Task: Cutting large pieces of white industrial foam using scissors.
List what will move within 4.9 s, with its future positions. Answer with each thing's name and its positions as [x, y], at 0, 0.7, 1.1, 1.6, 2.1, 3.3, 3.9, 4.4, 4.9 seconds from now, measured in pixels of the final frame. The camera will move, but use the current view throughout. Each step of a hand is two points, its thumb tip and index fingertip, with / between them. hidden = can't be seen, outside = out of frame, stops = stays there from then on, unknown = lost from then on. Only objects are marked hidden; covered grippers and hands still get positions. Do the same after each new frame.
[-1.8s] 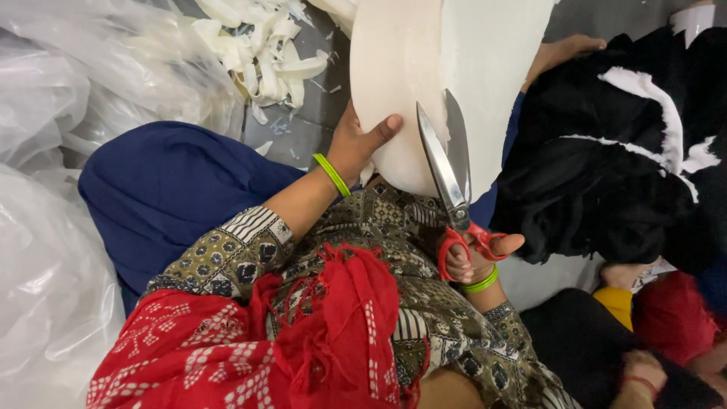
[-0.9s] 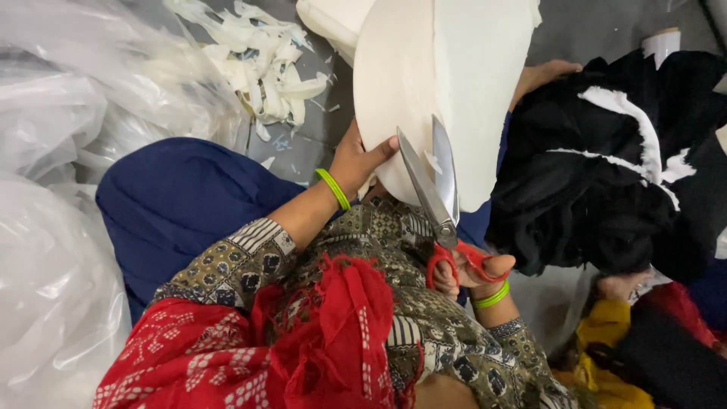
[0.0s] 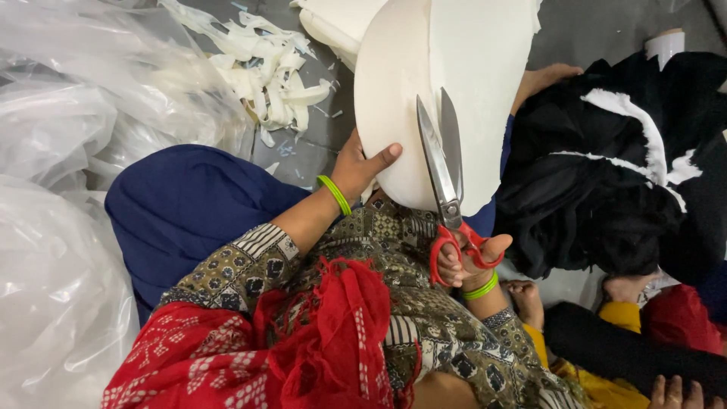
red-handled scissors: [450, 207] [415, 234] [395, 247] [398, 255] [414, 268] [430, 229] [416, 228] stops
large curved white foam piece: [441, 97] [456, 82] [471, 91] [490, 81] [445, 74] [431, 101] [443, 131] [440, 141] [442, 141]
left hand: [399, 147]/[386, 118] [376, 127]/[373, 115] [382, 99]/[388, 98] [413, 129]/[418, 85] [388, 123]/[384, 107] [320, 89]/[337, 85] [321, 105]/[342, 100] [330, 133]/[345, 116] [330, 117]/[347, 108]
right hand: [511, 240]/[454, 260] [480, 270]/[434, 277] [455, 282]/[421, 282] [454, 297]/[425, 286] [467, 313]/[442, 300] [494, 258]/[443, 267] [488, 264]/[432, 269] [487, 267]/[430, 266] [473, 264]/[433, 263]

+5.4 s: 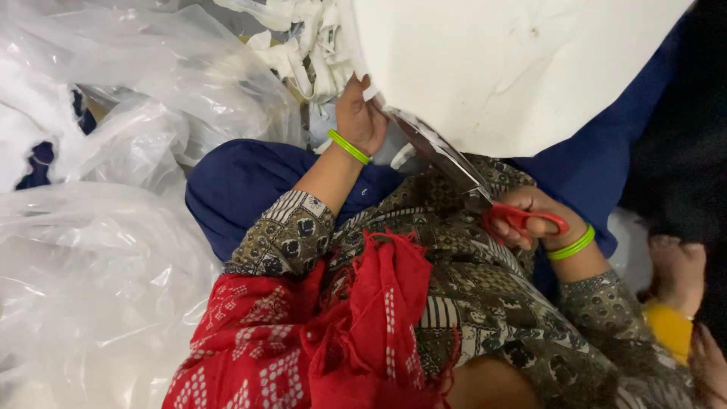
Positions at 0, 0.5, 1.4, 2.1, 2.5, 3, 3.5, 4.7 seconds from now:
red-handled scissors: [477, 193] [468, 180] [463, 184] [434, 155] [429, 164] [426, 151] [428, 148] [423, 110]
large curved white foam piece: [500, 68] [495, 61] [494, 48] [490, 40] [485, 36] [489, 33] [488, 29] [492, 22]
left hand: [362, 78]/[377, 60] [367, 78]/[385, 63] [372, 75]/[388, 58] [384, 84]/[398, 69] [381, 81]/[400, 70] [391, 87]/[407, 75] [391, 87]/[407, 73] [420, 105]/[417, 82]
right hand: [538, 223]/[511, 234] [545, 213]/[492, 227] [544, 217]/[483, 232] [513, 195]/[452, 209] [503, 203]/[444, 220] [495, 195]/[438, 207] [483, 197]/[440, 210] [488, 160]/[425, 177]

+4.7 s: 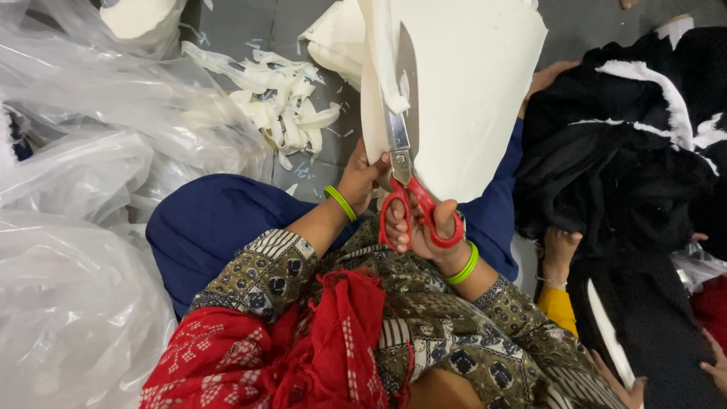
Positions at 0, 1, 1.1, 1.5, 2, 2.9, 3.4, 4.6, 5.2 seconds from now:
red-handled scissors: [401, 158] [401, 146] [401, 146] [400, 147] [406, 149] [410, 128] [418, 141] [506, 184] [502, 195]
large curved white foam piece: [449, 93] [451, 86] [452, 86] [450, 85] [452, 84] [452, 80] [453, 88] [425, 116] [429, 41]
left hand: [389, 154]/[386, 134] [390, 158]/[387, 135] [391, 159]/[388, 136] [390, 160]/[387, 138] [389, 163]/[388, 141] [393, 166]/[392, 141] [396, 180]/[387, 136] [377, 86]/[346, 59] [391, 77]/[399, 49]
right hand: [457, 203]/[400, 217] [456, 194]/[397, 206] [455, 194]/[399, 206] [444, 194]/[402, 206] [459, 197]/[406, 210] [454, 178]/[411, 189] [440, 192]/[415, 202] [525, 217]/[490, 215] [519, 224]/[486, 211]

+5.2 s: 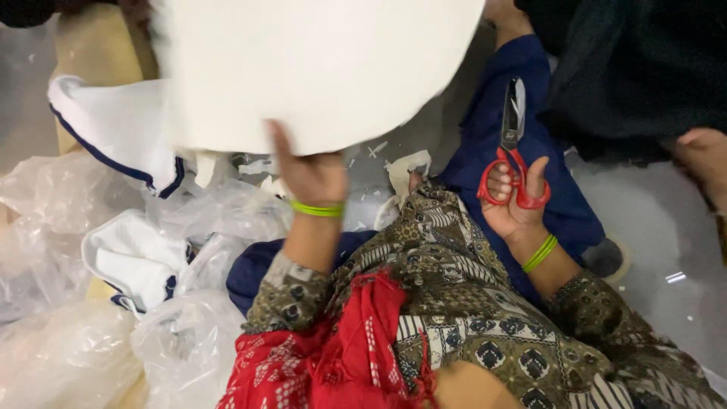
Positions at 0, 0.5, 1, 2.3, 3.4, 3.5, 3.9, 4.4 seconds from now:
red-handled scissors: [511, 139] [513, 124] [495, 132] [517, 219] [508, 248] [514, 245] [529, 253] [509, 246]
large curved white foam piece: [312, 68] [391, 66] [406, 58] [436, 99] [430, 98] [440, 83] [460, 60] [466, 113]
left hand: [271, 127]/[287, 94] [357, 124]/[402, 121] [325, 149]/[310, 146] [397, 178]/[394, 171] [415, 141]/[412, 122] [422, 114]/[422, 95] [446, 120]/[447, 108] [423, 174]/[416, 166]
right hand: [549, 159]/[503, 164] [558, 146]/[512, 160] [536, 146]/[493, 159] [562, 244]/[530, 261] [552, 269]/[528, 287] [563, 270]/[527, 286] [571, 289]/[535, 293] [548, 278]/[527, 284]

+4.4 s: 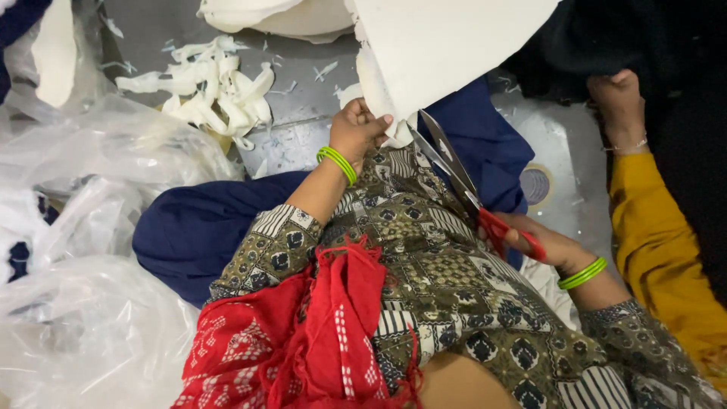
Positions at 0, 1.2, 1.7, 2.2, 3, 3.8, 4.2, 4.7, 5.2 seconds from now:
red-handled scissors: [473, 201] [433, 154] [433, 154] [435, 150] [421, 121] [409, 117] [404, 102] [406, 97] [406, 92]
large curved white foam piece: [443, 48] [461, 20] [458, 14] [461, 2] outside outside stops
narrow white foam strip: hidden [399, 90] [397, 89] [399, 89] [396, 91] [336, 119] [311, 100] stops
left hand: [390, 117]/[380, 108] [408, 124]/[401, 107] [405, 125]/[398, 107] [403, 126]/[396, 107] [399, 122]/[392, 104] [323, 119]/[314, 101] [319, 130]/[303, 99] [328, 156]/[321, 128] [330, 164]/[327, 137]
right hand: [512, 234]/[482, 236] [478, 192]/[438, 198] [468, 188]/[443, 194] [462, 184]/[444, 190] [439, 156]/[430, 164] [444, 154]/[413, 162] [433, 141]/[410, 147] [424, 138]/[408, 139] [415, 133]/[410, 134]

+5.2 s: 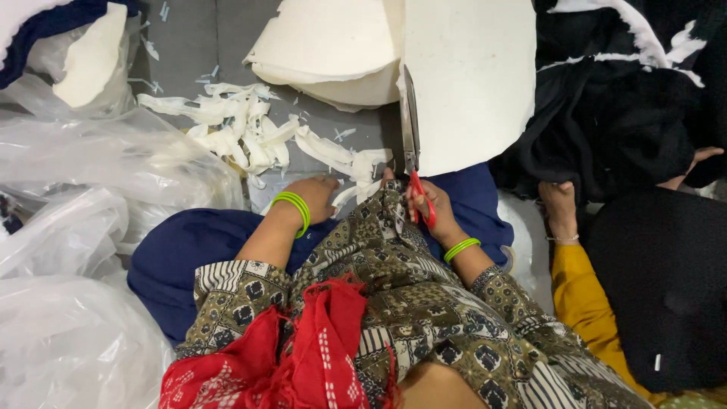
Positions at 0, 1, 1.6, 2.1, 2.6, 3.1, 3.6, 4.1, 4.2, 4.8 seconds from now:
red-handled scissors: [413, 161] [416, 149] [418, 139] [417, 129] [418, 129] [420, 123] [419, 91] stops
left hand: [333, 210]/[336, 185] [335, 213]/[335, 192] [334, 215]/[334, 195] [334, 218]/[337, 199] [335, 218]/[336, 198] [337, 220]/[338, 196] [336, 221]/[338, 200] stops
right hand: [417, 196]/[409, 197] [435, 180]/[415, 189] [445, 169]/[417, 183] [439, 159]/[417, 170] [425, 162]/[418, 173] [448, 150]/[418, 169] [446, 123]/[417, 136] [421, 123]/[414, 136] [428, 121]/[415, 136] [442, 121]/[415, 141]

